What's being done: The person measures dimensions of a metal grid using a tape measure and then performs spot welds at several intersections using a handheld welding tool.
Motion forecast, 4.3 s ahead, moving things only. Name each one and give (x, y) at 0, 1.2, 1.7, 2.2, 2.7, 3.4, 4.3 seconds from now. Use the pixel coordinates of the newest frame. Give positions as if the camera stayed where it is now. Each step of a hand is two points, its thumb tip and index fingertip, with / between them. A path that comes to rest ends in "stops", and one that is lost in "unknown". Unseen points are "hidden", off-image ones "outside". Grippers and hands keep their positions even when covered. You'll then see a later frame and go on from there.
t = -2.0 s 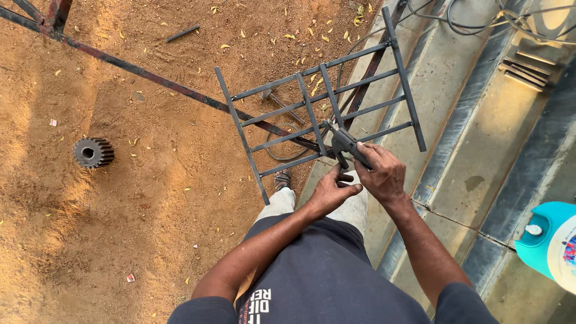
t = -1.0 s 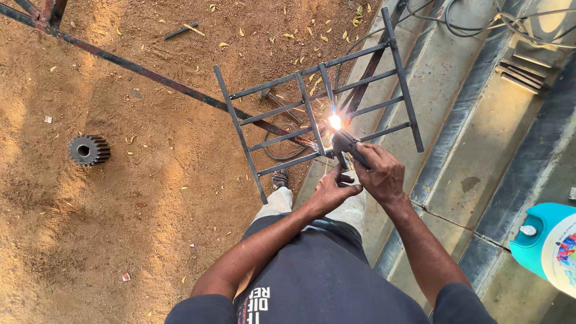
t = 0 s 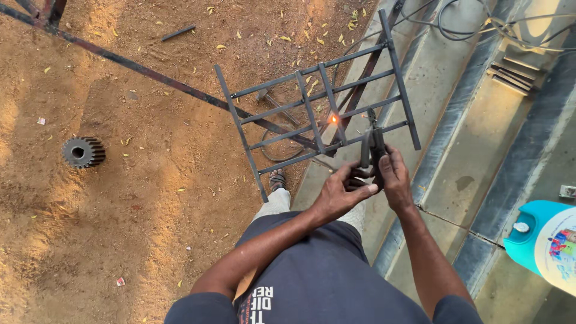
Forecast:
black welding electrode holder: (377, 148) (385, 177) (483, 205) (477, 146) (460, 186) (459, 188) (416, 172)
left hand: (375, 189)/(363, 163) (351, 218)/(347, 201) (321, 222)/(314, 208) (329, 222)/(316, 212) (380, 270)/(357, 248) (366, 273)/(346, 244) (387, 241)/(368, 227)
right hand: (382, 158)/(380, 146) (372, 186)/(380, 181) (464, 209)/(466, 209) (461, 157)/(466, 158) (448, 185)/(454, 191) (450, 187)/(453, 192) (429, 169)/(406, 168)

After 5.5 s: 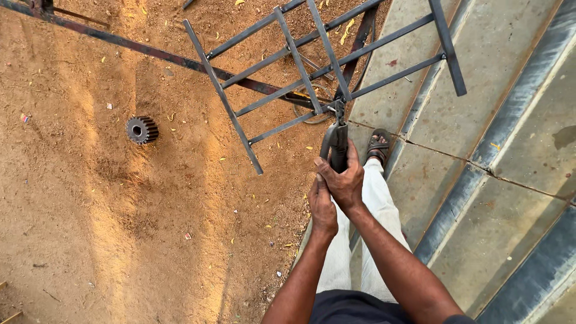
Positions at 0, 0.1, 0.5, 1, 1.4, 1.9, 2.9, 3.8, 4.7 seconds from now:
black welding electrode holder: (338, 144) (338, 142) (335, 143) (334, 147) (334, 147) (343, 149) (354, 140) (354, 141) (324, 155)
left hand: (319, 174)/(336, 166) (318, 175)/(333, 164) (317, 175)/(330, 164) (317, 175)/(331, 163) (317, 176)/(329, 164) (324, 177)/(333, 166) (340, 169)/(353, 162) (341, 171)/(352, 162) (331, 236)/(322, 225)
right hand: (317, 160)/(337, 140) (315, 160)/(337, 137) (312, 160)/(337, 133) (313, 162)/(335, 134) (312, 162)/(336, 131) (322, 162)/(350, 131) (335, 149)/(357, 126) (334, 152)/(354, 134) (334, 172)/(338, 156)

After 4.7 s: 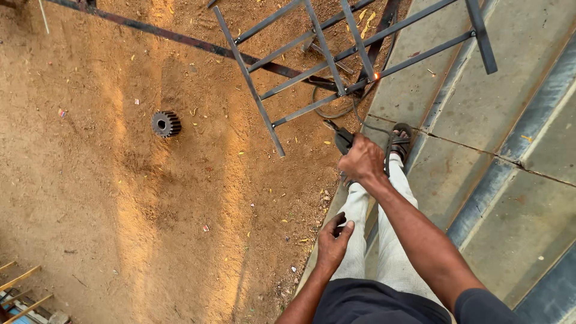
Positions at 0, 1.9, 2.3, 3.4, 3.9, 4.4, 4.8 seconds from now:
black welding electrode holder: (346, 142) outside outside outside outside outside outside
left hand: (352, 223)/(342, 213) (534, 183)/(528, 172) (509, 194)/(501, 179) outside outside outside outside
right hand: (356, 159)/(360, 143) outside outside outside outside outside outside

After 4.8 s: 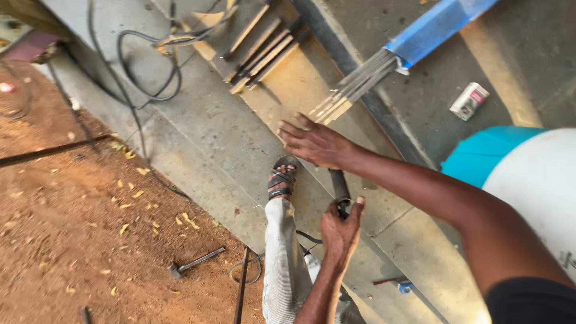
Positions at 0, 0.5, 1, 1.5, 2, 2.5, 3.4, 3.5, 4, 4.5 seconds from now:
black welding electrode holder: (340, 187) (343, 186) (348, 197) (352, 199) (355, 220) (358, 278) outside outside outside outside
thin welding rod: hidden hidden hidden (360, 95) (314, 229) (329, 251) outside outside outside outside
left hand: (362, 200)/(348, 208) (363, 201)/(347, 206) (361, 213)/(350, 221) (363, 217)/(353, 223) (336, 238)/(354, 239) (360, 297)/(365, 297) outside outside outside outside
right hand: (305, 145)/(290, 141) (334, 122)/(325, 118) (339, 112)/(338, 109) (329, 124)/(325, 117) (346, 279)/(341, 274) (393, 295)/(390, 281) outside outside outside outside

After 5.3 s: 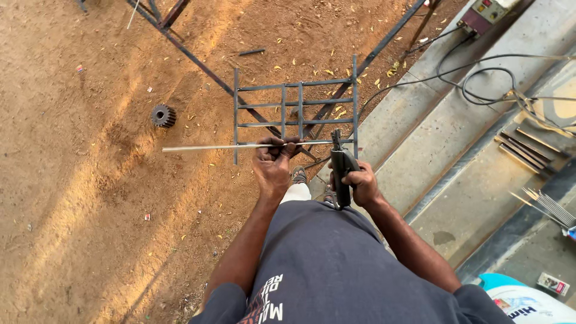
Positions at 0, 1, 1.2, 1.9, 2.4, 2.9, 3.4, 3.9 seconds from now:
black welding electrode holder: (340, 171) (316, 173) (311, 175) (263, 220) (279, 215) (347, 189) (343, 149) (330, 123)
thin welding rod: (245, 146) (221, 150) (217, 160) (185, 187) (216, 159) (283, 120) (356, 78) (339, 70)
left hand: (290, 144)/(281, 140) (264, 148)/(256, 144) (248, 160)/(243, 164) (184, 185)/(182, 179) (209, 154)/(209, 153) (269, 140)/(260, 117) (315, 150)/(327, 143) (309, 132)/(318, 127)
right hand: (349, 181)/(332, 167) (320, 184)/(312, 171) (305, 186)/(305, 166) (252, 232)/(260, 208) (263, 236)/(279, 209) (331, 188)/(351, 172) (316, 149)/(360, 143) (309, 133)/(344, 114)

